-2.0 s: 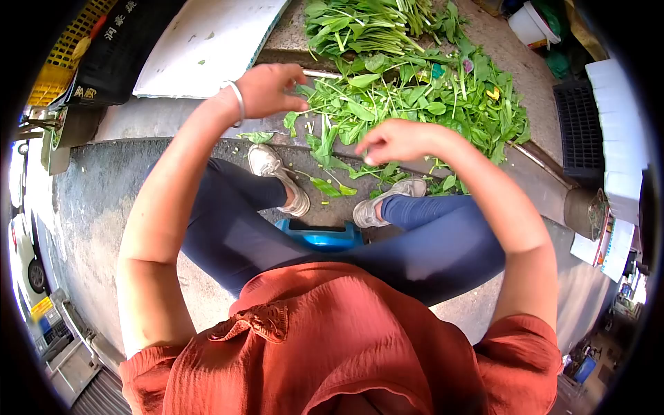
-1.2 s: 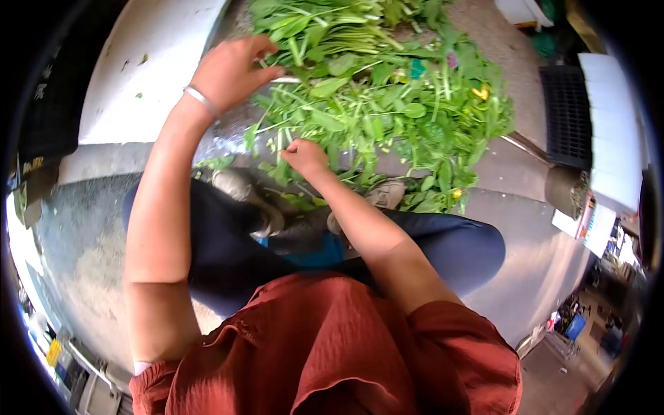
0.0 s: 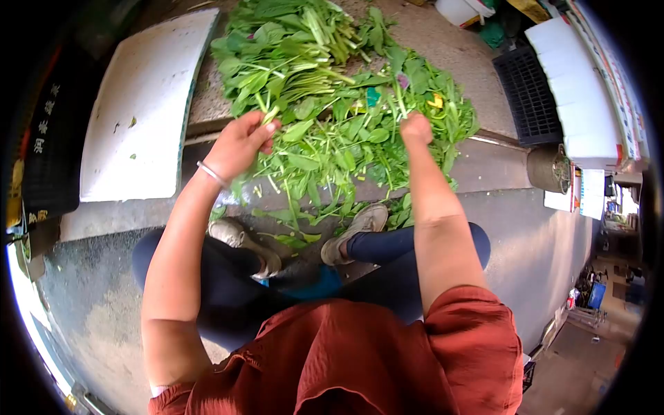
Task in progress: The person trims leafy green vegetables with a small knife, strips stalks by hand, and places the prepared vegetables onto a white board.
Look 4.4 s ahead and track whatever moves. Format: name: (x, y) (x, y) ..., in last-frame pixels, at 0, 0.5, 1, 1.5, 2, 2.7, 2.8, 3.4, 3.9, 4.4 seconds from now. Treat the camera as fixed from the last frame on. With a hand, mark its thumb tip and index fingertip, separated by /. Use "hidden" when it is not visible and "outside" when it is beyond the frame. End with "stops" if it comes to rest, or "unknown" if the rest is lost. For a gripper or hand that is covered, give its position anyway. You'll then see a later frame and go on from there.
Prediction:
small knife with teal handle: (372, 96) (372, 96) (372, 96) (372, 96) (376, 92) (413, 119) (403, 105) (282, 119) (329, 155) (317, 156)
small sprig of green stalks: (269, 116) (279, 102) (254, 197) (162, 220) (160, 209) stops
single leafy green stalk: (400, 101) (442, 98) (257, 193) hidden hidden hidden hidden hidden hidden hidden
bunch of leafy greens with pale stems: hidden hidden hidden hidden hidden hidden hidden (255, 112) (287, 173) (295, 143)
left hand: (274, 126)/(276, 131) (281, 115)/(278, 103) (261, 202)/(265, 193) (196, 226)/(186, 219) (269, 179)/(268, 151) (284, 179)/(288, 152) (283, 181)/(285, 156) (255, 200)/(247, 193) (282, 185)/(287, 169) (292, 153)/(289, 162)
right hand: (404, 120)/(408, 119) (464, 127)/(469, 116) (267, 180)/(266, 176) (340, 142)/(342, 136) (371, 98)/(385, 94) (403, 118)/(412, 122) (395, 106)/(396, 101) (266, 126)/(271, 125) (299, 167)/(301, 166) (318, 157)/(318, 144)

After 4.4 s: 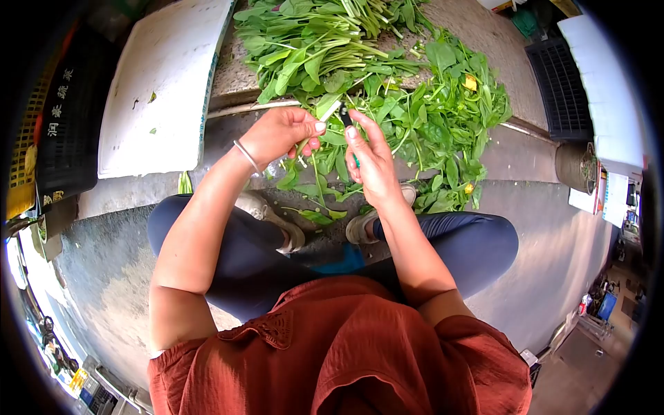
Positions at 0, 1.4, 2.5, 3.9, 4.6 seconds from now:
small knife with teal handle: (350, 130) (371, 26) (368, 102) (372, 117) (358, 116)
bunch of leafy greens with pale stems: (326, 115) (287, 92) (301, 118) (300, 114) (285, 109)
left hand: (323, 125)/(319, 135) (305, 99)/(298, 102) (321, 117)/(321, 116) (318, 123)/(314, 115) (320, 138)/(295, 107)
right hand: (350, 130)/(350, 117) (343, 31)/(348, 32) (343, 105)/(340, 92) (351, 122)/(356, 124) (346, 131)/(353, 125)

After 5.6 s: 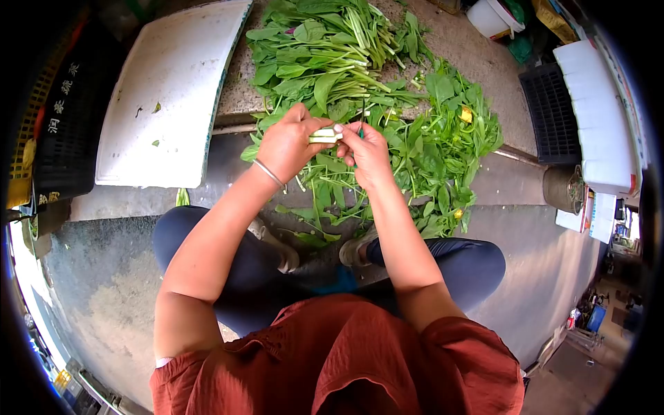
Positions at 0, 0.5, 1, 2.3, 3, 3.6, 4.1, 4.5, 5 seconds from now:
small knife with teal handle: (362, 124) (355, 161) (352, 65) (377, 162) (367, 160) (365, 144) (383, 157) (369, 129) (414, 91)
bunch of leafy greens with pale stems: (316, 136) (312, 130) (295, 123) (317, 149) (313, 150) (317, 150) (292, 144) (314, 146) (302, 134)
left hand: (330, 139)/(327, 127) (337, 139)/(336, 129) (322, 123)/(316, 128) (339, 164)/(335, 157) (338, 160)/(338, 159) (340, 163)/(334, 152) (299, 154)/(287, 140) (335, 159)/(329, 150) (327, 140)/(320, 140)
right hand: (341, 126)/(344, 131) (353, 134)/(339, 134) (344, 69)/(352, 61) (375, 146)/(355, 151) (365, 158)/(353, 147) (344, 150)/(347, 136) (372, 160)/(374, 159) (353, 125)/(349, 125) (398, 93)/(399, 92)

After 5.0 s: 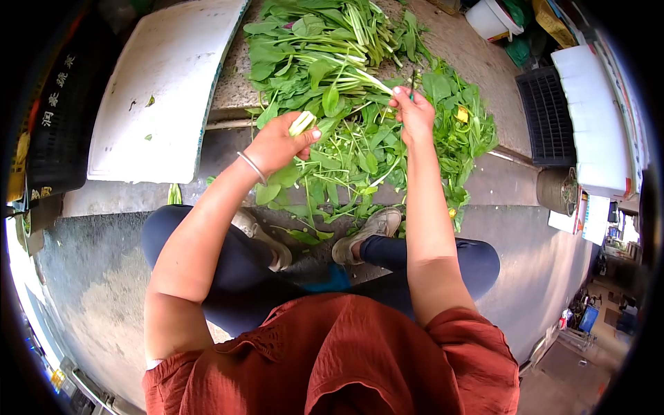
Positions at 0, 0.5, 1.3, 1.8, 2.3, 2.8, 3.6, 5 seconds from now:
small knife with teal handle: (412, 89) (409, 160) (339, 156) (345, 79) (363, 78) (344, 159) (293, 61) hidden
bunch of leafy greens with pale stems: (298, 129) (332, 162) (292, 142) (281, 119) (303, 140) (297, 147) (247, 137) (262, 146)
left hand: (323, 136)/(316, 135) (340, 165)/(347, 153) (315, 149)/(313, 147) (299, 124)/(284, 116) (299, 145)/(303, 133) (319, 155)/(315, 151) (269, 141)/(262, 139) (284, 150)/(277, 150)
right hand: (396, 90)/(396, 90) (385, 160)/(387, 152) (341, 150)/(329, 147) (328, 77)/(329, 79) (340, 74)/(346, 65) (339, 143)/(328, 132) (280, 64)/(295, 62) (369, 98)/(366, 96)

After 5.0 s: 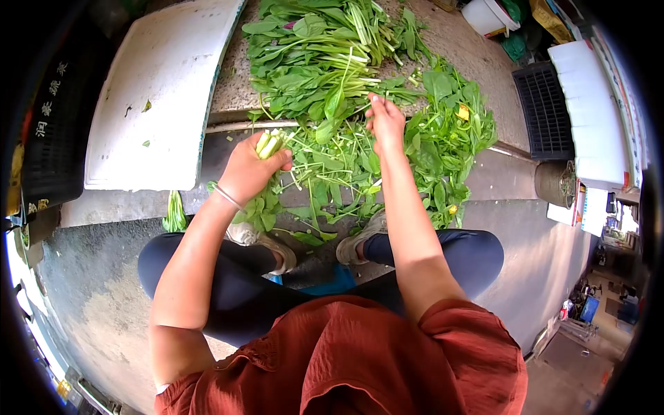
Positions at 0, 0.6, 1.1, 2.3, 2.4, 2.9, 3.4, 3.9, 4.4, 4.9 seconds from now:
small knife with teal handle: hidden (365, 72) (366, 98) (342, 161) (346, 174) (360, 127) (371, 90) (425, 98) (402, 130) (383, 146)
bunch of leafy greens with pale stems: (268, 150) (287, 133) (289, 133) (303, 153) (298, 150) (297, 144) (295, 140) (295, 142) (312, 136) (322, 153)
left hand: (291, 154)/(284, 154) (310, 141)/(303, 139) (312, 141)/(305, 139) (329, 167)/(322, 154) (327, 167)/(317, 155) (319, 149)/(317, 146) (316, 148)/(312, 143) (320, 155)/(314, 146) (326, 150)/(314, 138) (341, 167)/(343, 142)
right hand: (373, 98)/(369, 96) (348, 75)/(351, 80) (350, 83)/(353, 86) (345, 162)/(334, 147) (347, 163)/(338, 153) (348, 96)/(361, 81) (347, 90)/(355, 81) (409, 90)/(411, 84) (382, 141)/(380, 130) (357, 155)/(355, 142)

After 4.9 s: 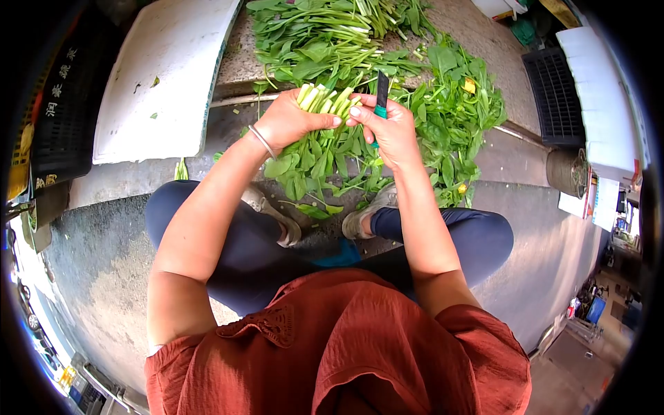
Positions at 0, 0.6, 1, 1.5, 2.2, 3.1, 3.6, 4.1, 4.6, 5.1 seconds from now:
small knife with teal handle: (381, 102) (371, 104) (368, 103) (364, 109) (345, 125) hidden hidden (348, 151) (346, 154) hidden
bunch of leafy greens with pale stems: (320, 109) (318, 108) (316, 113) (315, 118) (314, 117) (287, 115) (295, 108) (309, 127) (304, 124) (296, 108)
left hand: (338, 121)/(341, 99) (336, 120)/(334, 103) (334, 126)/(333, 110) (327, 131)/(324, 117) (329, 130)/(332, 115) (306, 125)/(303, 117) (314, 118)/(304, 103) (326, 145)/(326, 131) (323, 141)/(322, 127) (315, 115)/(313, 108)
right hand: (354, 110)/(353, 99) (343, 110)/(348, 94) (343, 110)/(346, 103) (343, 116)/(342, 107) (344, 121)/(333, 108) (360, 73)/(362, 79) (346, 92)/(351, 96) (348, 124)/(328, 126) (343, 134)/(326, 131) (381, 109)/(382, 112)

